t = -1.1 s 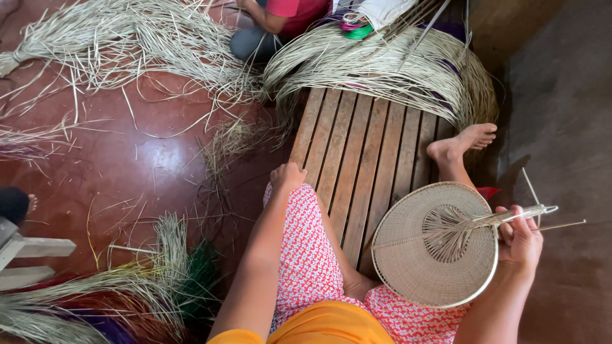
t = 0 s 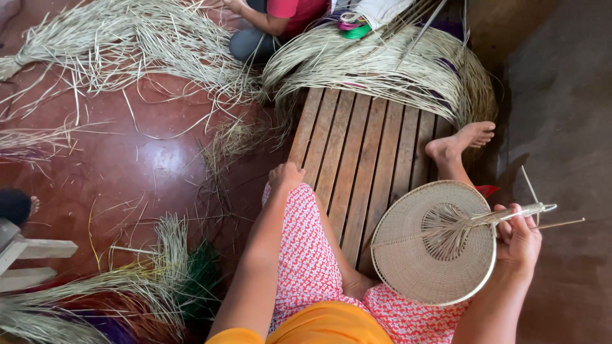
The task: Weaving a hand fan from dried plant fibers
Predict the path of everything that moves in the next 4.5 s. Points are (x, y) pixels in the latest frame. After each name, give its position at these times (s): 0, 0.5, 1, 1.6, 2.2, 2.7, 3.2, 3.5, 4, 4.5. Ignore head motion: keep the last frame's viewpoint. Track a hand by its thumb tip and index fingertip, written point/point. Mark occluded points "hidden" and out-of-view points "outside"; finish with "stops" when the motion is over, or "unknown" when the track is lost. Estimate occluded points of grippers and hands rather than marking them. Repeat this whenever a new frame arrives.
round woven hand fan: (441, 239) (440, 239) (440, 238) (392, 231) (381, 227) (374, 230) (387, 231) (384, 225) (378, 231) (382, 230)
thin wooden stick tool: (549, 226) (548, 225) (548, 225) (454, 175) (430, 187) (453, 191) (516, 206) (461, 191) (442, 192) (456, 192)
left hand: (303, 169)/(295, 175) (303, 170)/(294, 174) (304, 171)/(295, 174) (345, 159)/(343, 150) (402, 170)/(406, 150) (399, 163)/(404, 149) (408, 173)/(418, 161) (403, 158)/(412, 149) (391, 156)/(388, 133) (410, 168)/(400, 160)
right hand: (514, 206)/(512, 206) (513, 206)/(511, 207) (511, 205)/(510, 206) (418, 168)/(423, 172) (392, 177)/(400, 177) (434, 194)/(437, 183) (496, 198)/(496, 191) (441, 173)/(445, 179) (424, 178)/(428, 181) (440, 175)/(443, 181)

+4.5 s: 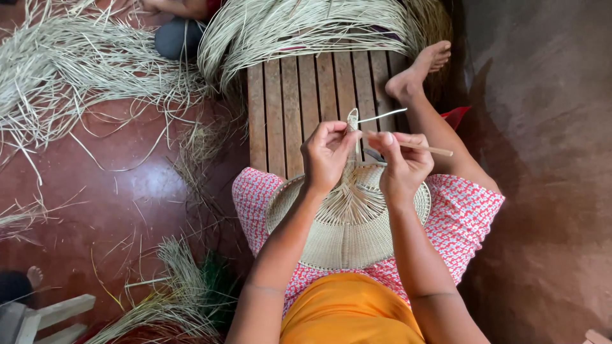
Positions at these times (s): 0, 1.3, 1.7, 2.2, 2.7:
thin wooden stick tool: (409, 145) (406, 134) (402, 130) (392, 132) (394, 135)
left hand: (358, 134)/(345, 128) (359, 135)/(350, 128) (358, 137)/(349, 131) (346, 138)/(351, 130) (353, 184)/(354, 183)
right hand: (387, 134)/(393, 138) (392, 122)/(396, 127) (385, 120)/(390, 125) (370, 131)/(376, 128) (374, 137)/(379, 134)

